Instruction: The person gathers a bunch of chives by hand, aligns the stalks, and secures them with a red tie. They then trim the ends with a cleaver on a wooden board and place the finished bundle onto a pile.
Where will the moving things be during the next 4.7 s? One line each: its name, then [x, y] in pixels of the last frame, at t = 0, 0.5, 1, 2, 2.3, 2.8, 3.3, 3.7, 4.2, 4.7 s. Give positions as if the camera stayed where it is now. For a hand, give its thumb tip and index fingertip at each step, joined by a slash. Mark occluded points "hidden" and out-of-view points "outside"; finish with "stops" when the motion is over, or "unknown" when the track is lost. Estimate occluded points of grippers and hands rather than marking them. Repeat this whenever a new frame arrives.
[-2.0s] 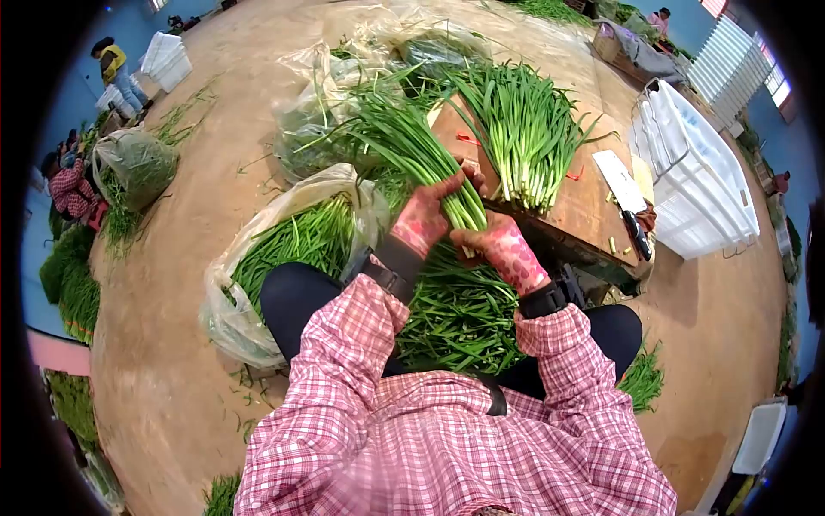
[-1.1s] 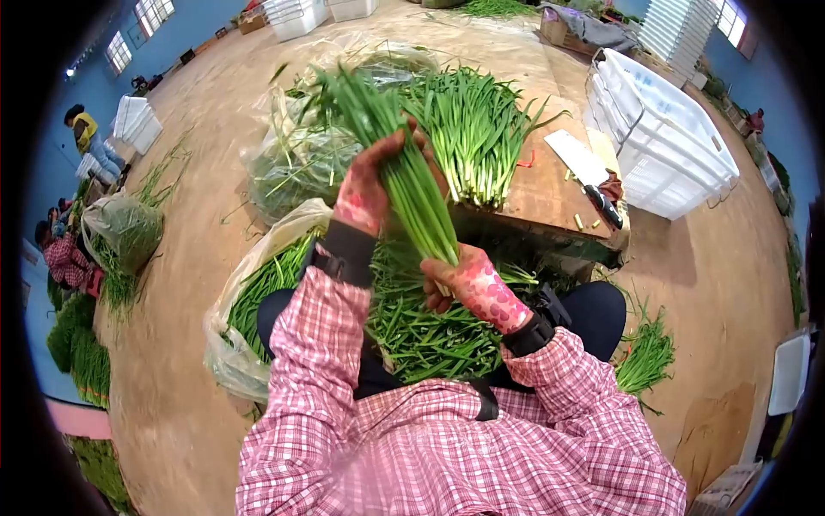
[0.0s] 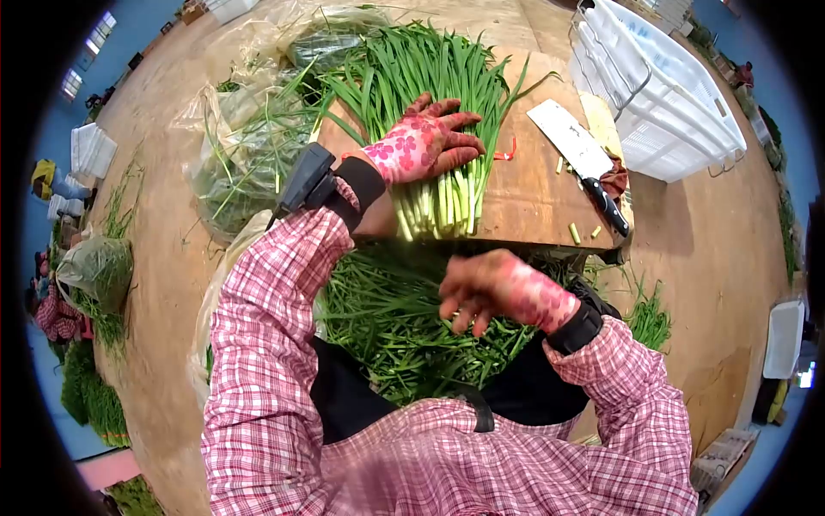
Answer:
red plastic tie: [504, 155] [504, 155] [504, 155] [504, 155] [504, 155] [504, 155] [504, 155] [504, 155] [359, 156] [366, 149]
left hand: [469, 156]/[476, 147] [467, 154]/[480, 143] [458, 137]/[459, 119] [412, 396]/[405, 386] [461, 326]/[448, 314] [445, 168]/[441, 154] [457, 173]/[453, 152] [457, 177]/[454, 153] [333, 160]/[329, 147] [348, 141]/[349, 144]
right hand: [452, 266]/[445, 293] [488, 223]/[495, 222] [479, 182]/[481, 181] [462, 171]/[463, 178] [473, 162]/[478, 171] [455, 110]/[459, 102] [492, 119]/[493, 117] [478, 84]/[482, 84] [511, 155]/[524, 148] [518, 137]/[516, 138]

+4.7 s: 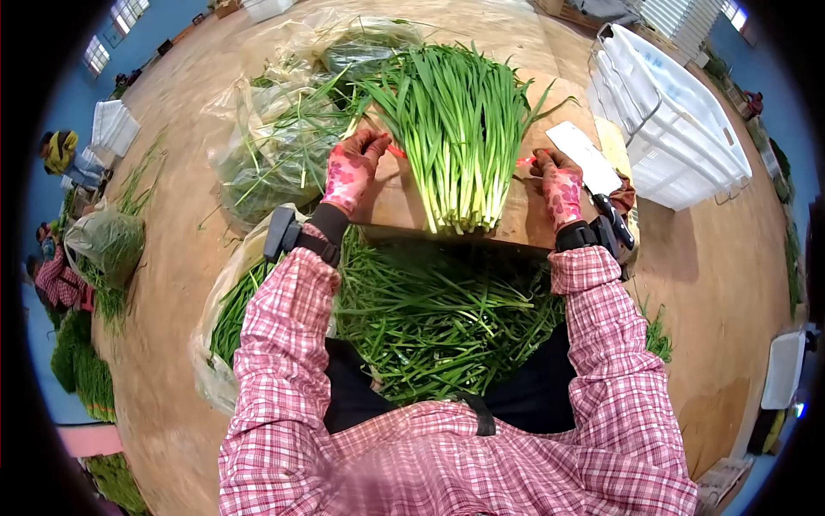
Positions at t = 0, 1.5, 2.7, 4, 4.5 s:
large bunch of chives: [458, 135] [397, 140] [387, 132] stops
red plastic tie: [396, 151] [482, 141] [449, 176] [463, 137] [467, 140]
left hand: [385, 139]/[384, 142] [484, 142]/[482, 149] [462, 136]/[467, 136] [466, 143]/[456, 116] [466, 136]/[468, 124]
right hand: [536, 151]/[534, 153] [488, 143]/[486, 138] [463, 151]/[463, 147] [470, 129]/[479, 131] [474, 134]/[486, 135]

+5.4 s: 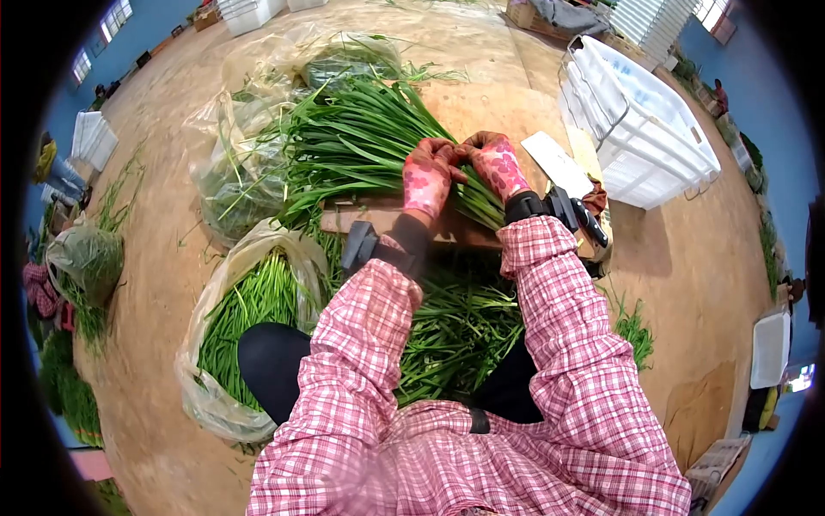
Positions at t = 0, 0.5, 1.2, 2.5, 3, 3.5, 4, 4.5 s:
left hand: [451, 143]/[453, 145] [456, 161]/[449, 150] [456, 155]/[454, 163] [450, 165]/[457, 133] [459, 159]/[440, 122] [449, 164]/[446, 138] [459, 134]/[454, 133] [462, 151]/[458, 149]
right hand: [459, 149]/[463, 151] [462, 149]/[467, 151] [464, 148]/[469, 151] [457, 154]/[468, 153] [475, 153]/[480, 156] [469, 147]/[473, 148] [468, 157]/[474, 156] [479, 138]/[480, 140]

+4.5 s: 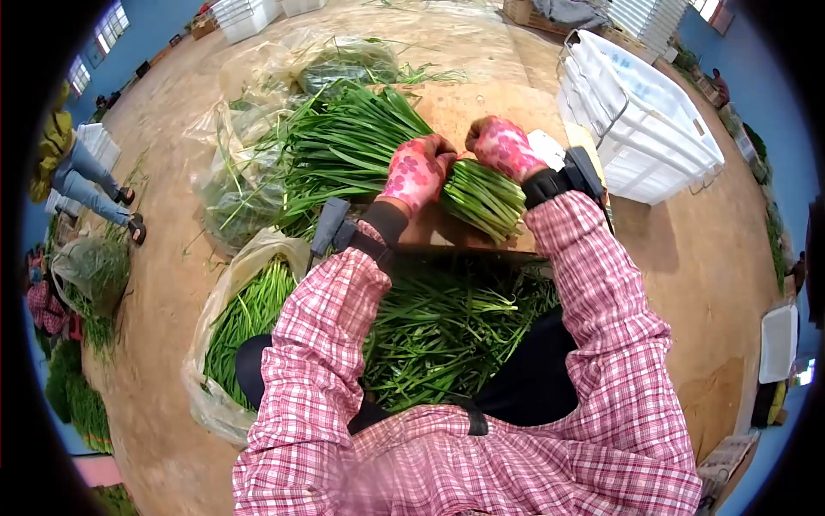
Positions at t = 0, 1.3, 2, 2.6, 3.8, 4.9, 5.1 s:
large bunch of chives: [374, 148] [376, 172] [356, 183] [355, 187] [356, 180] [362, 199] [396, 241]
red plastic tie: [462, 157] hidden hidden hidden hidden [427, 246] [433, 295]
black-handled cleaver: [547, 148] [563, 167] [531, 169] [488, 174] [531, 161] [549, 175] [549, 175]
left hand: [452, 156]/[448, 154] [463, 211]/[461, 144] [467, 200]/[452, 165] [464, 197]/[451, 166] [465, 202]/[450, 169] [366, 292]/[404, 272] [380, 277]/[415, 259]
right hand: [470, 142]/[472, 144] [571, 196]/[584, 183] [539, 209]/[541, 209] [505, 213]/[516, 230] [531, 198]/[539, 212] [466, 252]/[431, 266] [470, 301]/[443, 311]

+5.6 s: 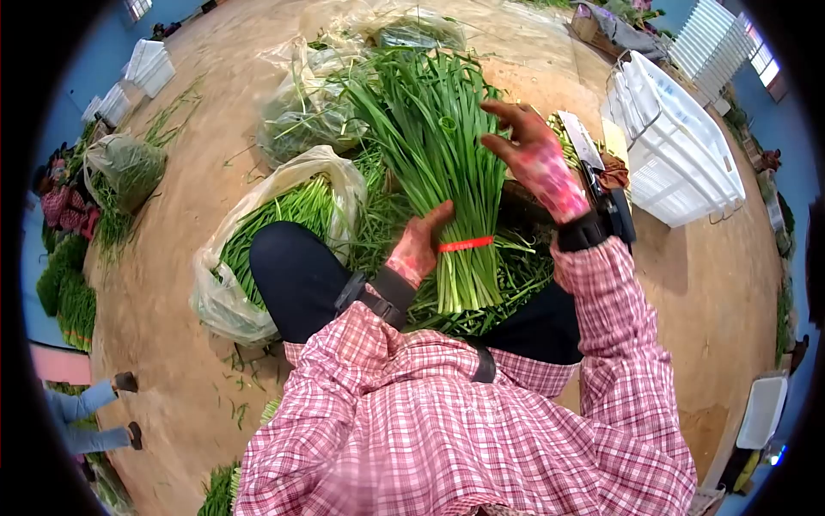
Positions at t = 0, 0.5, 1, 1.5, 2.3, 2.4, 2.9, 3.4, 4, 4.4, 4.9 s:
large bunch of chives: [445, 168] [454, 188] [355, 116] [329, 106] [575, 69] [549, 56] [500, 232] [201, 510] outside stops
red plastic tie: [465, 244] [461, 257] [410, 152] [400, 141] [611, 69] hidden hidden hidden [256, 509] [254, 508] hidden
left hand: [449, 203]/[462, 197] [442, 218]/[457, 209] [378, 118]/[380, 122] [355, 118]/[362, 109] [581, 230]/[583, 215] [599, 270]/[593, 254] [470, 180]/[437, 115] unknown
right hand: [485, 138]/[488, 109] [475, 69]/[469, 76] [480, 231]/[482, 226] [474, 174]/[479, 163] [633, 150]/[623, 137] [601, 167]/[583, 157] [497, 17]/[459, 24] [448, 65]/[431, 65] [449, 111]/[435, 117] [437, 123]/[426, 127] [437, 144]/[429, 144]

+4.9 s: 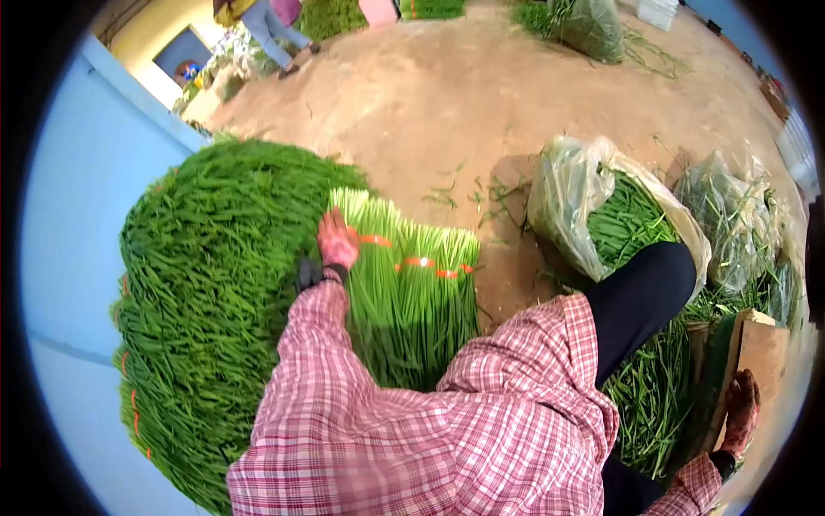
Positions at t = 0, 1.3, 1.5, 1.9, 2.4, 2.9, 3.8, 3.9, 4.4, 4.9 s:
black-handled cleaver: [725, 500] [725, 500] [725, 500] [725, 500] hidden hidden [731, 467] hidden [746, 477] [734, 497]
red plastic tie: hidden [532, 515] outside outside [748, 470] [787, 353] [782, 335] [784, 332] [778, 304] [781, 321]
cut chive ends: [738, 474] [738, 474] [738, 474] [738, 474] [738, 474] [747, 476] [708, 448] [684, 446] stops
left hand: [351, 231]/[336, 208] [785, 284]/[804, 251] unknown
right hand: [751, 380]/[746, 371] [526, 505]/[518, 506] outside outside [717, 514]/[720, 513] unknown

